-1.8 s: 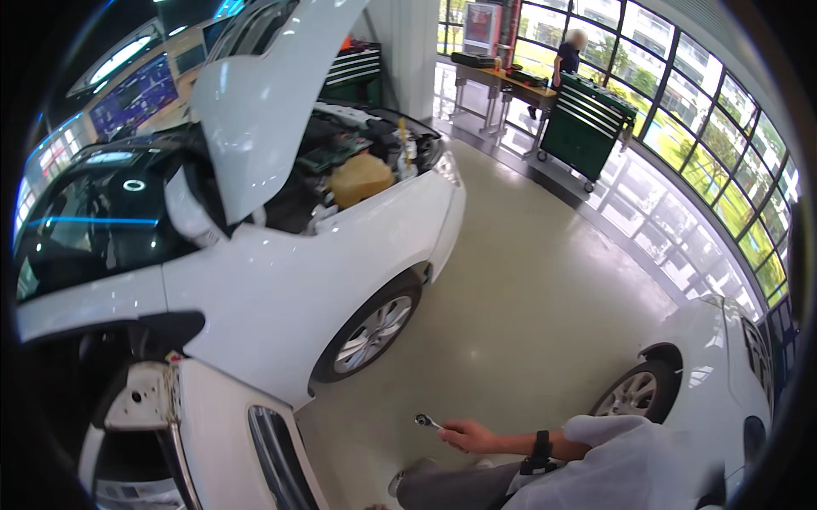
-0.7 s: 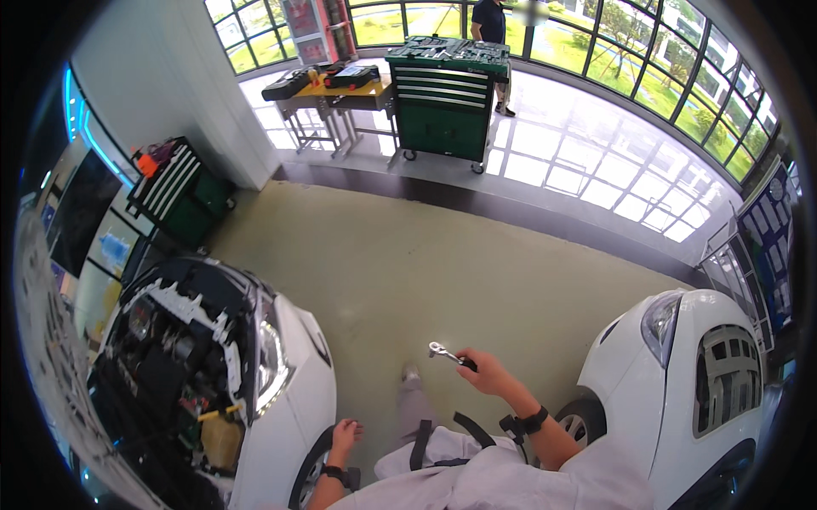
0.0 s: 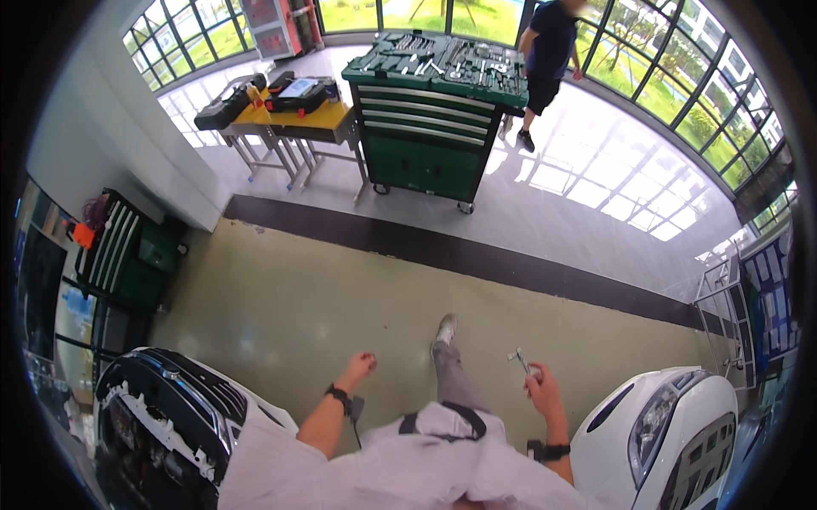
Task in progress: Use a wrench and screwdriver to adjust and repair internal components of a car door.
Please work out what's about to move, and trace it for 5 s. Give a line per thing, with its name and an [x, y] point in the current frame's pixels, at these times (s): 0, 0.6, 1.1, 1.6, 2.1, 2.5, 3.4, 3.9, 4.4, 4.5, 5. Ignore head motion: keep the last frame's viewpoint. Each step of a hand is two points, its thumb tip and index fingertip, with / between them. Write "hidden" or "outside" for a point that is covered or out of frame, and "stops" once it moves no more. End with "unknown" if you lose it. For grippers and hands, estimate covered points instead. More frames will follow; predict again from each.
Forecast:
black-handled ratchet wrench: [526, 366] [499, 128] [476, 72] [467, 63] stops
silver combination wrench: hidden [427, 71] [427, 71] [430, 67] [430, 65] [419, 34] [422, 40] [421, 39] [420, 41] [421, 41] hidden
silver combination wrench: hidden [437, 76] [437, 76] [437, 76] [438, 73] [441, 71] [439, 67] [438, 67] [437, 67] [438, 68] [439, 57]
left hand: [374, 359]/[376, 358] [378, 214]/[378, 214] [424, 79]/[422, 76] [427, 78]/[423, 76] [426, 74]/[423, 72] [415, 41]/[413, 42] [420, 45]/[416, 45] [420, 43]/[416, 45] [423, 47]/[421, 49] [424, 47]/[422, 49] [418, 39]/[419, 39]
right hand: [531, 380]/[532, 369] [507, 143]/[504, 132] [484, 83]/[480, 76] [471, 73]/[471, 68] [443, 81]/[444, 74] [442, 81]/[444, 71] [443, 74]/[442, 66] [444, 73]/[442, 67] [443, 74]/[441, 68] [444, 74]/[442, 68] [451, 65]/[444, 57]

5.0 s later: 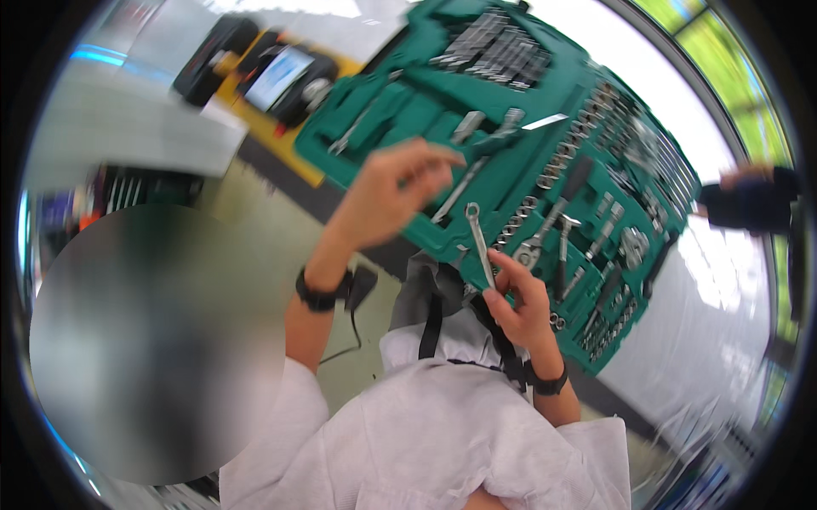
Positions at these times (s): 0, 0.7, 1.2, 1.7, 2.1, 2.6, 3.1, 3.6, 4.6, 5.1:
silver combination wrench: [481, 249] [359, 443] [348, 488] outside outside outside outside outside hidden hidden
left hand: [447, 176]/[456, 165] [354, 479]/[352, 475] [346, 509]/[348, 505] outside outside outside outside outside stops
right hand: [489, 296]/[493, 255] [352, 454]/[352, 451] [337, 495]/[338, 493] outside outside outside outside outside stops

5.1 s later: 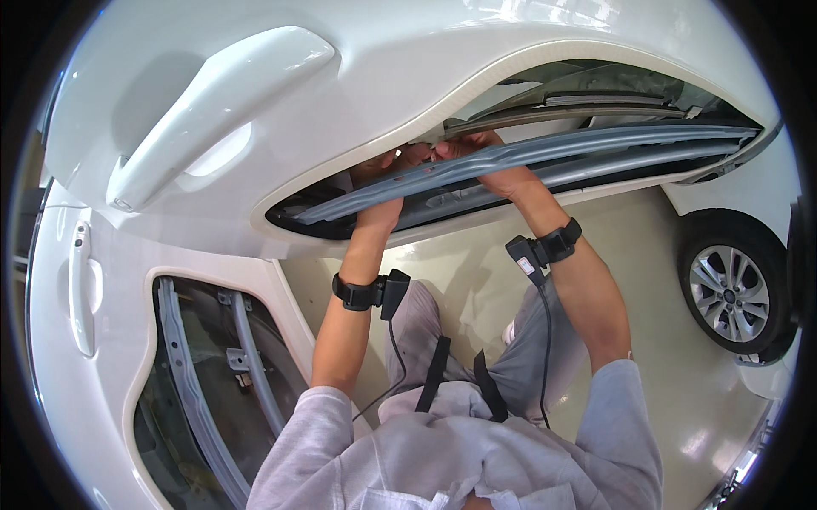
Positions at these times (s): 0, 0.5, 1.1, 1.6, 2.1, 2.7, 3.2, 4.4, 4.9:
silver combination wrench: hidden hidden hidden hidden hidden hidden [444, 136] [418, 163] hidden
left hand: [407, 148]/[413, 139] [421, 148]/[400, 158] [409, 159]/[413, 151] [418, 153]/[416, 153] [416, 146]/[415, 148] [419, 158]/[416, 154] [409, 151]/[403, 130] [407, 156]/[409, 143] [413, 156]/[410, 138]
right hand: [444, 144]/[437, 144] [438, 143]/[436, 129] [422, 175]/[415, 174] [438, 166]/[434, 158] [459, 146]/[454, 143] [426, 180]/[419, 171] [472, 147]/[452, 129] [426, 179]/[423, 171] [446, 161]/[442, 149]

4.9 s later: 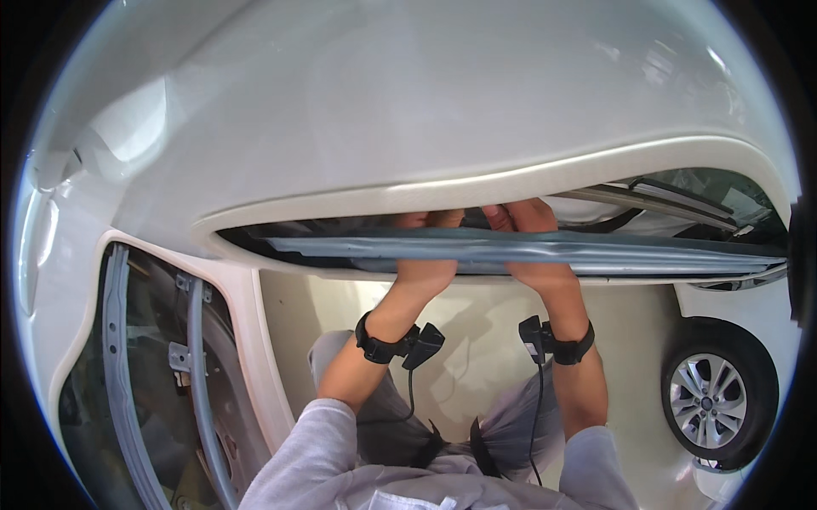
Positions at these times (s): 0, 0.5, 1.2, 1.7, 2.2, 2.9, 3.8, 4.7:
left hand: [460, 192]/[459, 168] [449, 202]/[448, 200] [478, 197]/[475, 178] [449, 216]/[443, 213] [463, 193]/[465, 164] [464, 195]/[457, 181] [457, 213]/[451, 183] [424, 196]/[410, 162]
right hand: [489, 209]/[488, 194] [449, 231]/[446, 221] [509, 194]/[505, 187] [440, 245]/[429, 223] [500, 191]/[499, 181] [510, 195]/[509, 183] [444, 225]/[449, 210] [472, 198]/[471, 186]

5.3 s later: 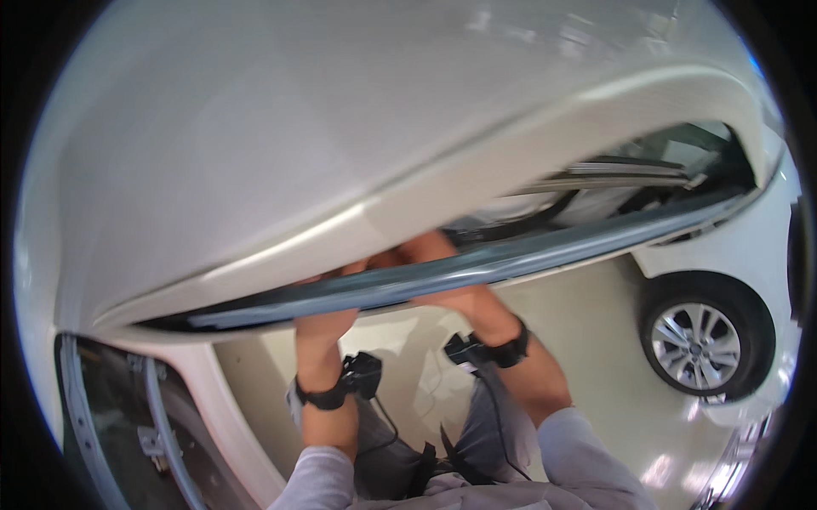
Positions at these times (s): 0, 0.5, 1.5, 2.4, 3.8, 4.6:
silver combination wrench: hidden hidden [435, 232] hidden [440, 212] hidden
left hand: [373, 253]/[356, 221] [379, 249]/[357, 215] [404, 228]/[394, 204] [378, 246]/[372, 235] [400, 226]/[387, 196] [388, 231]/[384, 218]
right hand: [377, 247]/[375, 234] [443, 209]/[439, 199] [410, 233]/[412, 224] [426, 226]/[417, 215] [423, 211]/[428, 198] [396, 244]/[400, 239]

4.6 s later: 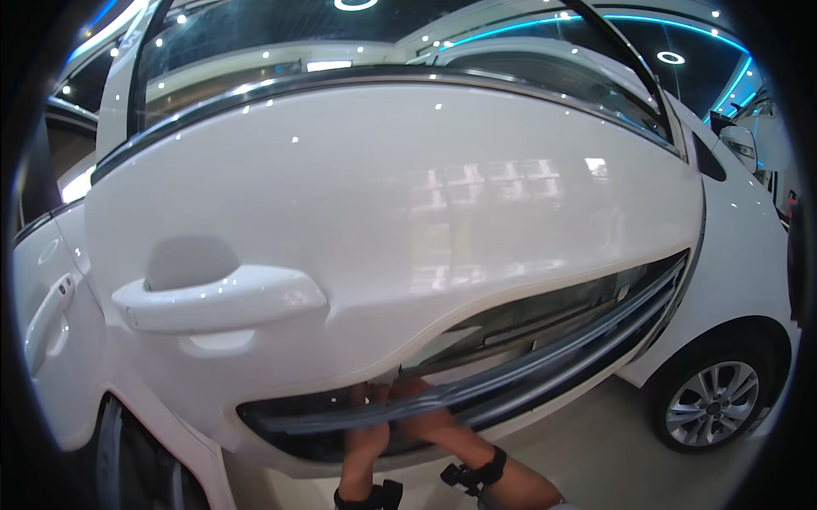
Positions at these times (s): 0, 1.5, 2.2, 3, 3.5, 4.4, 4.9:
silver combination wrench: hidden hidden hidden hidden hidden [427, 386] [451, 376]
left hand: [383, 395]/[380, 387] [362, 390]/[357, 373] [386, 386]/[378, 368] [398, 388]/[393, 377] [396, 396]/[384, 380] [401, 396]/[387, 375] [402, 388]/[394, 377]
right hand: [391, 406]/[394, 403] [373, 425]/[362, 408] [427, 379]/[421, 368] [401, 402]/[404, 397] [393, 401]/[397, 398] [417, 386]/[415, 378] [435, 371]/[433, 362]

